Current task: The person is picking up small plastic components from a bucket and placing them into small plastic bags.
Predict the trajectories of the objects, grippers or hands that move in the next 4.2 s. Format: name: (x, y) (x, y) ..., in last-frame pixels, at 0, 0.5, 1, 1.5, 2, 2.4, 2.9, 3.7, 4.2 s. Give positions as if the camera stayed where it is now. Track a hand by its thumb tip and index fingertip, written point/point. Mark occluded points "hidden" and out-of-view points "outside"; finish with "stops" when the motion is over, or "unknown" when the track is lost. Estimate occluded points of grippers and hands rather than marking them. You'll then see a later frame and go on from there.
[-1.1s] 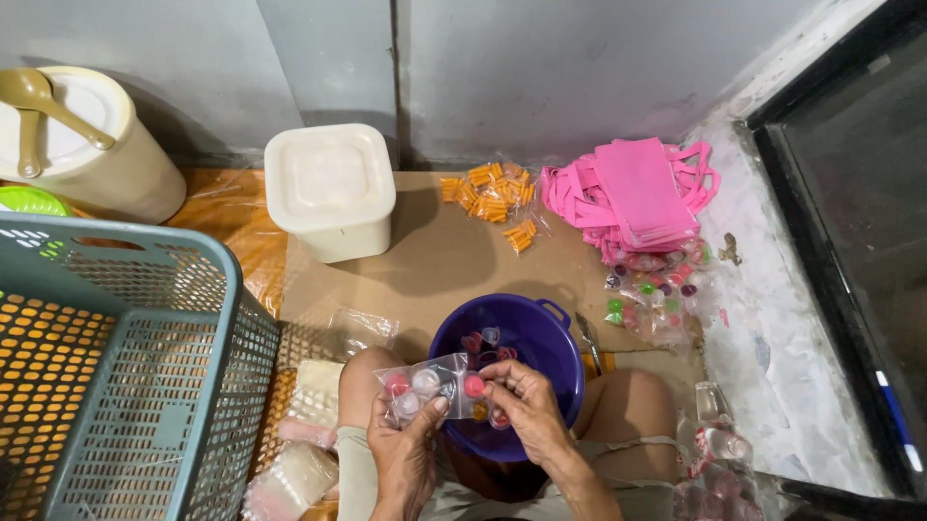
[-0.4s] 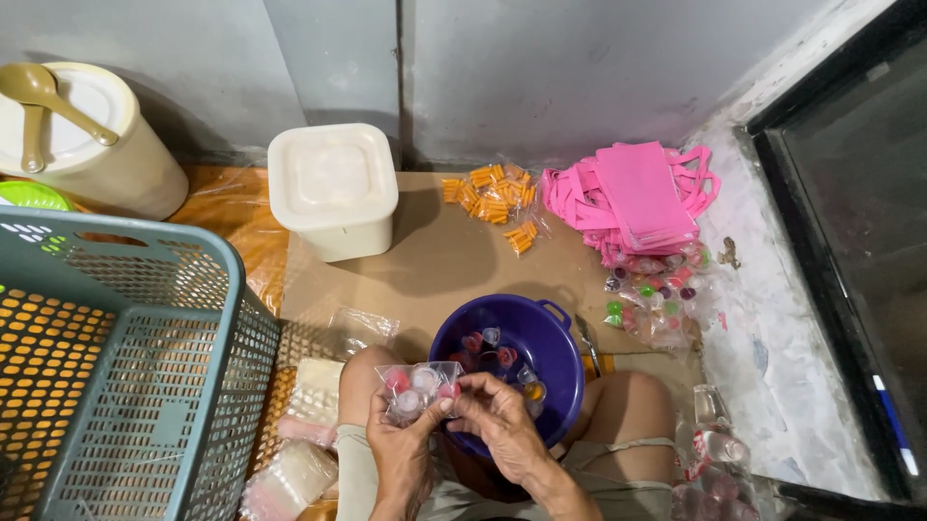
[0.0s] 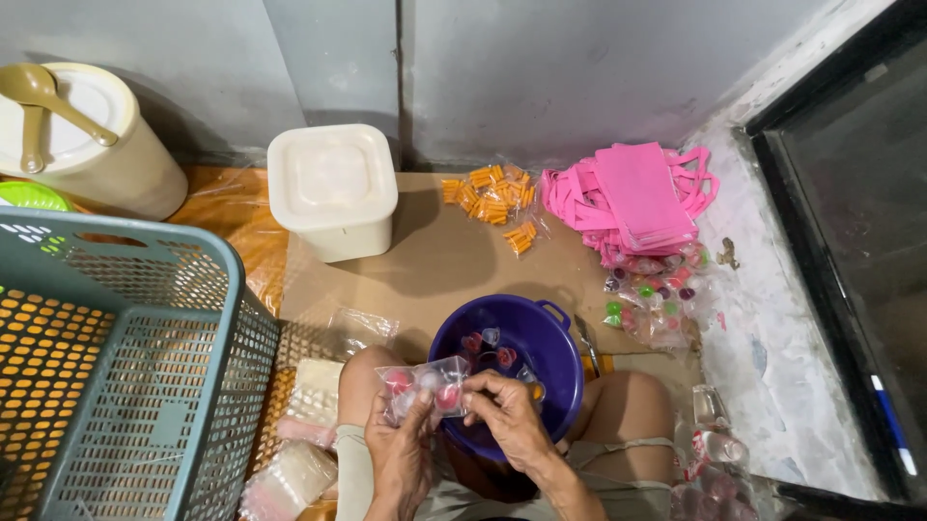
small clear plastic bag of jelly cups: (422, 389) (428, 385) (429, 381) (450, 400) (453, 423) (457, 410) (475, 408) stops
small red jelly cup: (449, 395) (448, 395) (450, 390) (464, 406) (467, 410) (470, 413) hidden hidden hidden
left hand: (428, 391)/(409, 377) (433, 396)/(419, 376) (424, 400)/(418, 371) (422, 409)/(428, 391) (470, 433)/(460, 411) (462, 417)/(453, 394) (460, 398)/(465, 406) stops
right hand: (459, 398)/(453, 391) (457, 399)/(452, 392) (461, 392)/(460, 390) (475, 390)/(470, 394) (471, 417)/(474, 412) (495, 385)/(502, 379) (500, 391)/(511, 381) (486, 392)/(501, 384) (486, 391)/(505, 380)

